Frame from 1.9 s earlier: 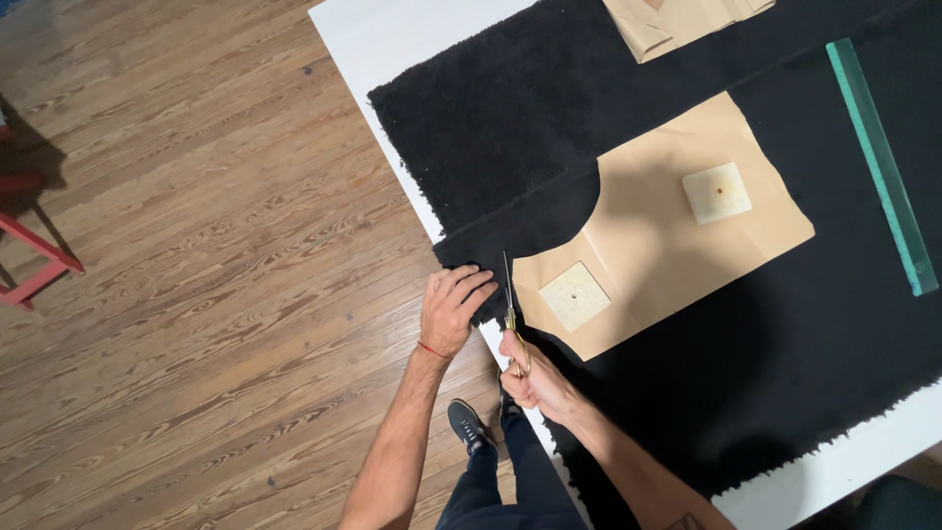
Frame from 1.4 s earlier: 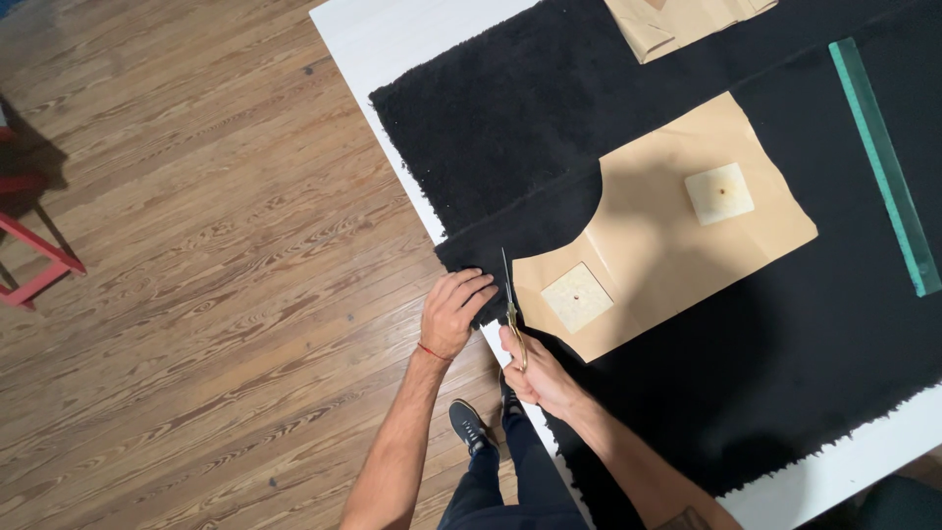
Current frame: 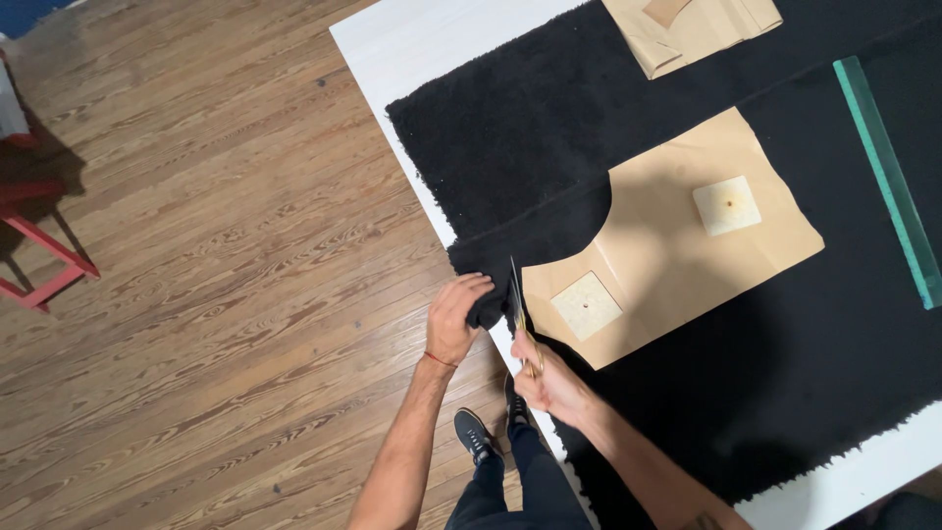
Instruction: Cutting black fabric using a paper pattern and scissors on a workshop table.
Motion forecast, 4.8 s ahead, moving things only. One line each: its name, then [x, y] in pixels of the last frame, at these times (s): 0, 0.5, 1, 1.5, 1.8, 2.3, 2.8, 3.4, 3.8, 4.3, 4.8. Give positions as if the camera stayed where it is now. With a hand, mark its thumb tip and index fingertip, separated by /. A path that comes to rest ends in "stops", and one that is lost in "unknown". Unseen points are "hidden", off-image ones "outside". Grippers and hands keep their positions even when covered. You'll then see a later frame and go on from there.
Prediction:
gold-handled scissors: [521, 321] [511, 423] [449, 379] [389, 346] [405, 332] [419, 318] [420, 311] [432, 309] [436, 306] [447, 303] [453, 304]
left hand: [481, 308]/[490, 288] [472, 241]/[461, 224] [448, 300]/[469, 261] [414, 296]/[444, 267] [427, 285]/[451, 267] [427, 293]/[457, 286] [422, 287]/[452, 284] [419, 279]/[449, 280] [415, 279]/[445, 280] stops
right hand: [526, 331]/[518, 363] [519, 440]/[519, 466] [447, 397]/[422, 411] [377, 352]/[355, 363] [389, 337]/[367, 340] [399, 313]/[384, 312] [401, 301]/[392, 296] [412, 304]/[398, 301] [413, 299]/[405, 294] [428, 306]/[408, 300] [433, 303]/[414, 306]

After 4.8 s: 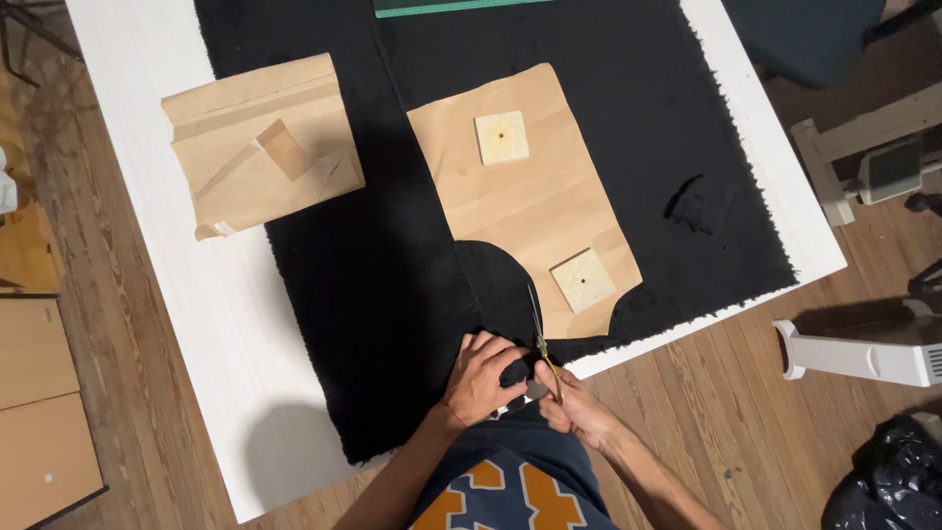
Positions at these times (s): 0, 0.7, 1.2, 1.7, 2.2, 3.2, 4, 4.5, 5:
gold-handled scissors: [542, 344] [539, 329] [540, 320] [538, 319] [541, 311] [530, 317] [533, 309] [532, 308] [540, 301]
left hand: [523, 383]/[525, 353] [515, 386]/[518, 351] [516, 390]/[517, 357] [514, 406]/[514, 375] [521, 408]/[519, 375] [534, 345]/[506, 310] stops
right hand: [542, 363]/[539, 384] [545, 343]/[541, 368] [545, 336]/[551, 361] [552, 325]/[556, 353] [552, 321]/[555, 349] [541, 331]/[535, 349] [543, 315]/[546, 342] [545, 311]/[555, 336] [549, 307]/[560, 331]

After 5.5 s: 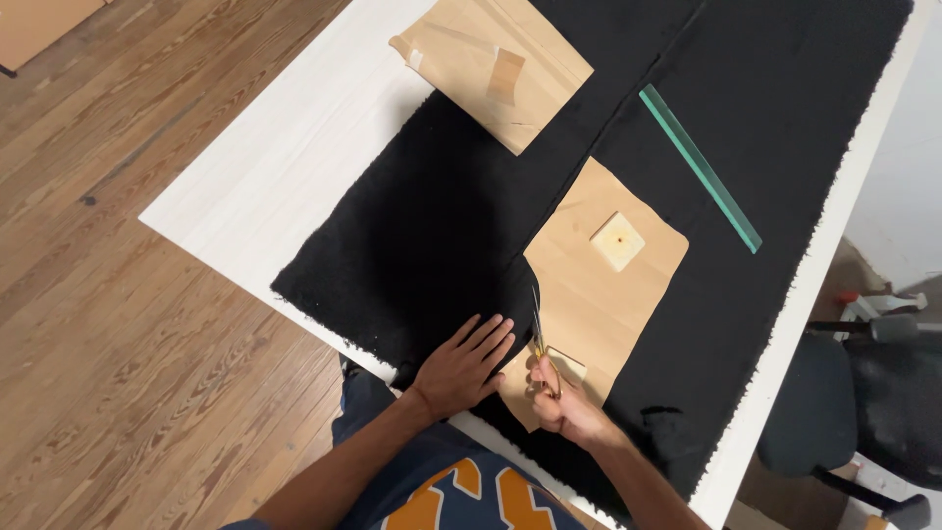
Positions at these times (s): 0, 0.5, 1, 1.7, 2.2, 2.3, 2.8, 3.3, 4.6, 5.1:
gold-handled scissors: [539, 346] [538, 352] [542, 355] [537, 346] [533, 329] [535, 329] [542, 317] [546, 305] [551, 303] [539, 293]
left hand: [506, 377]/[508, 333] [510, 375]/[508, 332] [523, 334]/[522, 306] [516, 311]/[516, 296] [515, 312]/[518, 302] [515, 312]/[517, 305] [517, 314]/[519, 306] [518, 309]/[517, 306] [504, 299]/[512, 281] [507, 305]/[513, 284]
right hand: [546, 355]/[534, 379] [555, 355]/[533, 385] [573, 356]/[549, 395] [555, 354]/[538, 388] [540, 339]/[531, 365] [541, 341]/[532, 367] [553, 328]/[545, 354] [561, 320]/[551, 343] [577, 302]/[565, 341] [556, 300]/[552, 329]

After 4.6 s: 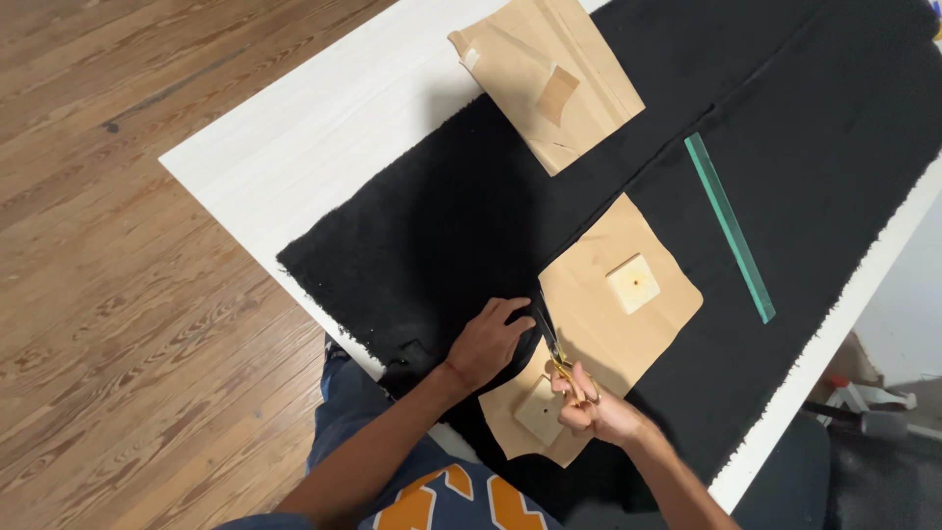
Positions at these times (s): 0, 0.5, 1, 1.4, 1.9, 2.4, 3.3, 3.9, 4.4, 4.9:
gold-handled scissors: [558, 353] [549, 339] [549, 332] [551, 325] [548, 320] [549, 321] [595, 404] [548, 387] [531, 323] [587, 378]
left hand: [516, 334]/[529, 321] [515, 341]/[529, 323] [514, 343]/[526, 328] [513, 347]/[525, 331] [513, 346]/[523, 331] [513, 349]/[524, 335] [526, 348]/[523, 322] [501, 305]/[497, 287] [498, 310]/[497, 295] [438, 358]/[445, 342]
right hand: [583, 362]/[558, 395] [564, 352]/[549, 379] [561, 348]/[551, 371] [567, 342]/[559, 363] [562, 339]/[556, 359] [565, 339]/[560, 360] [622, 426]/[590, 443] [567, 410]/[550, 431] [542, 336]/[532, 357] [604, 403]/[572, 413]

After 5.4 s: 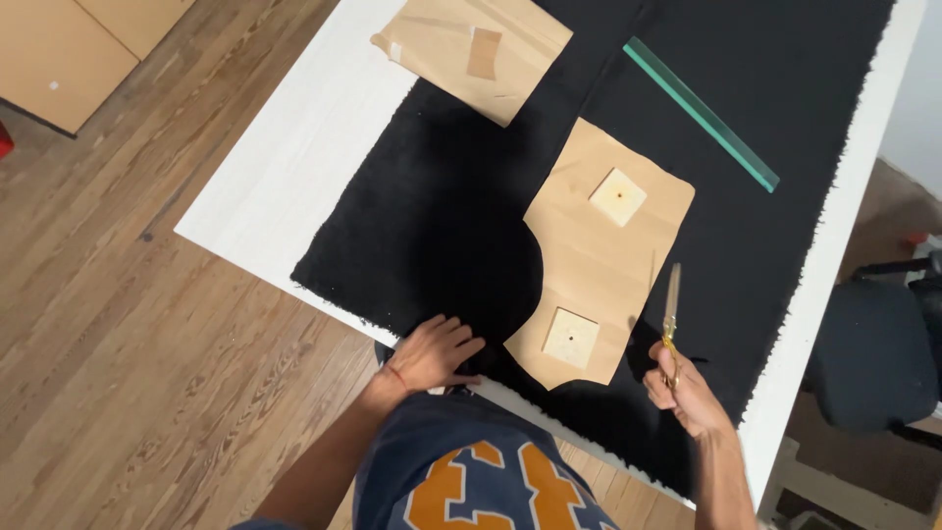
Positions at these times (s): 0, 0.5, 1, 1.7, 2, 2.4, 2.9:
gold-handled scissors: [668, 333] [592, 440] [480, 436] [453, 376] [444, 367] [381, 367] [245, 379]
small black fabric scrap: hidden [471, 353] [426, 357] [422, 357] [407, 343] [312, 340] [56, 421]
left hand: [477, 380]/[483, 340] [490, 373]/[477, 335] [453, 351]/[436, 304] [442, 349]/[440, 343] [425, 342]/[423, 334] [322, 325]/[321, 322] [27, 407]/[47, 397]
right hand: [665, 346]/[655, 365] [610, 466]/[573, 469] [502, 455]/[469, 470] [450, 403]/[445, 414] [438, 391]/[431, 402] [379, 389]/[375, 402] [247, 398]/[268, 414]

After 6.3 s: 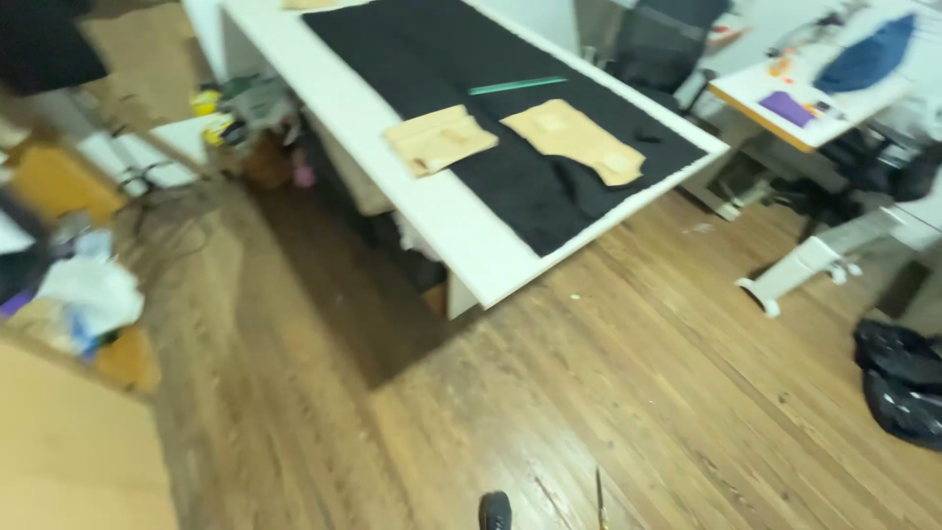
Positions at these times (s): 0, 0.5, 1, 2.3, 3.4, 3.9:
gold-handled scissors: hidden hidden [761, 371] [593, 176] [595, 183] [593, 185]

